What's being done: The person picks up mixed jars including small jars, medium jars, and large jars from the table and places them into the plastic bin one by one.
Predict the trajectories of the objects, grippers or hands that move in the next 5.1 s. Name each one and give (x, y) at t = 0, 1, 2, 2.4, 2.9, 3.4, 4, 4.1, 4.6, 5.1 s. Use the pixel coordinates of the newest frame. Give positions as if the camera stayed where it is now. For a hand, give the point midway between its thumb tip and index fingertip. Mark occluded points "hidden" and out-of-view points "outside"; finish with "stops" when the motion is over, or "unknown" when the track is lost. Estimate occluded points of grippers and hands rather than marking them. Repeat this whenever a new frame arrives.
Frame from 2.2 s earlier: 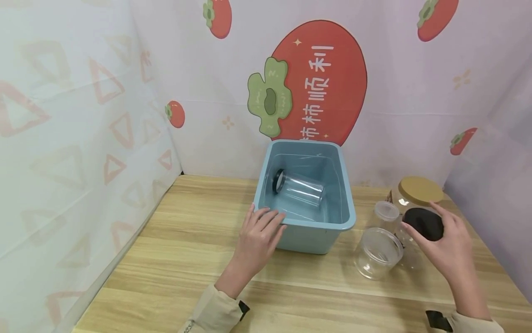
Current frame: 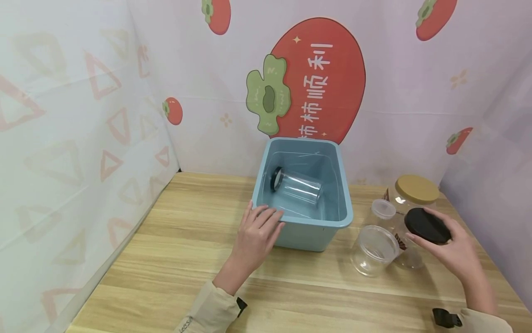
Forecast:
clear jar with black lid and label: (419, 240) (420, 240) (421, 236) (424, 235) (427, 233) (428, 233) (433, 230) (433, 229) (433, 225) (432, 218)
right hand: (421, 222) (423, 220) (423, 216) (421, 214) (422, 211) (420, 212) (426, 207) (426, 206) (425, 201) (421, 195)

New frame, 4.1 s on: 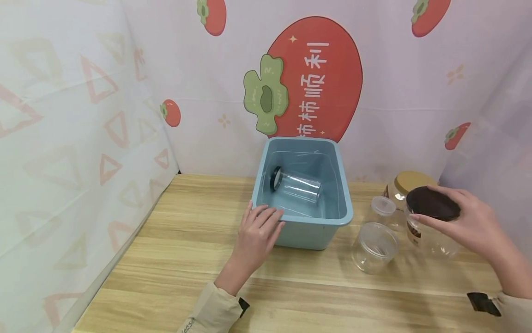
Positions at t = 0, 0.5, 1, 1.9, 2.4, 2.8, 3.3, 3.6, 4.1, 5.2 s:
clear jar with black lid and label: (433, 225) (433, 221) (432, 214) (425, 207) (422, 204) (420, 200) (417, 196) (415, 193) (411, 188) (402, 181)
right hand: (425, 202) (424, 197) (420, 192) (413, 186) (408, 182) (407, 179) (404, 174) (401, 171) (395, 167) (383, 160)

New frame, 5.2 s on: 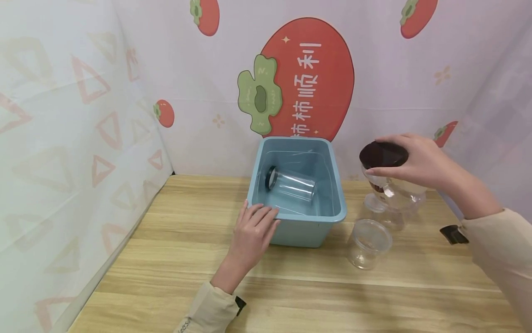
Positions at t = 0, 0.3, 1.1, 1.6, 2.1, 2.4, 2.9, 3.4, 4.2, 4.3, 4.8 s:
clear jar with black lid and label: (393, 178) (390, 174) (383, 168) (378, 165) (373, 164) (368, 163) (364, 160) (357, 160) (347, 159) (345, 159) (339, 160)
right hand: (375, 158) (371, 155) (364, 150) (359, 145) (353, 144) (349, 143) (341, 143) (334, 143) (323, 143) (322, 143) (315, 143)

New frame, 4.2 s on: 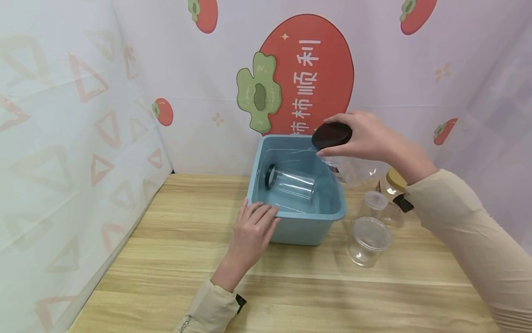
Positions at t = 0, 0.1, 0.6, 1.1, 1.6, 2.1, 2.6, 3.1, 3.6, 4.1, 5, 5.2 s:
clear jar with black lid and label: (347, 157) (345, 157) (338, 158) (331, 159) (325, 161) (319, 163) (314, 166) (311, 168) (309, 170) (307, 172) (303, 174) (302, 187)
right hand: (323, 140) (322, 140) (314, 141) (308, 142) (302, 144) (298, 147) (292, 150) (289, 152) (287, 154) (284, 156) stops

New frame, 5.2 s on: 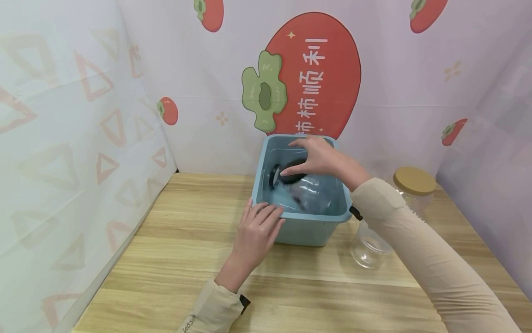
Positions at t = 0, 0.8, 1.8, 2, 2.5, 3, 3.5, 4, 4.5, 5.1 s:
clear jar with black lid and label: (308, 188) (300, 206) stops
right hand: (288, 159) (294, 156) (305, 159) (308, 161) (313, 164) (319, 166) (326, 168) (332, 175) (340, 183) (344, 194)

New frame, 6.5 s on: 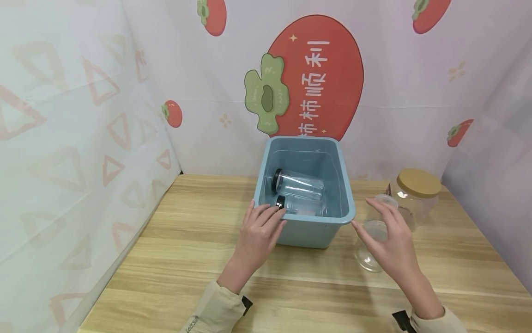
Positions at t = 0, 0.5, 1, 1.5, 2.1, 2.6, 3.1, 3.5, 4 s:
right hand: (363, 213) (370, 218) (376, 224) (377, 231) (376, 234) stops

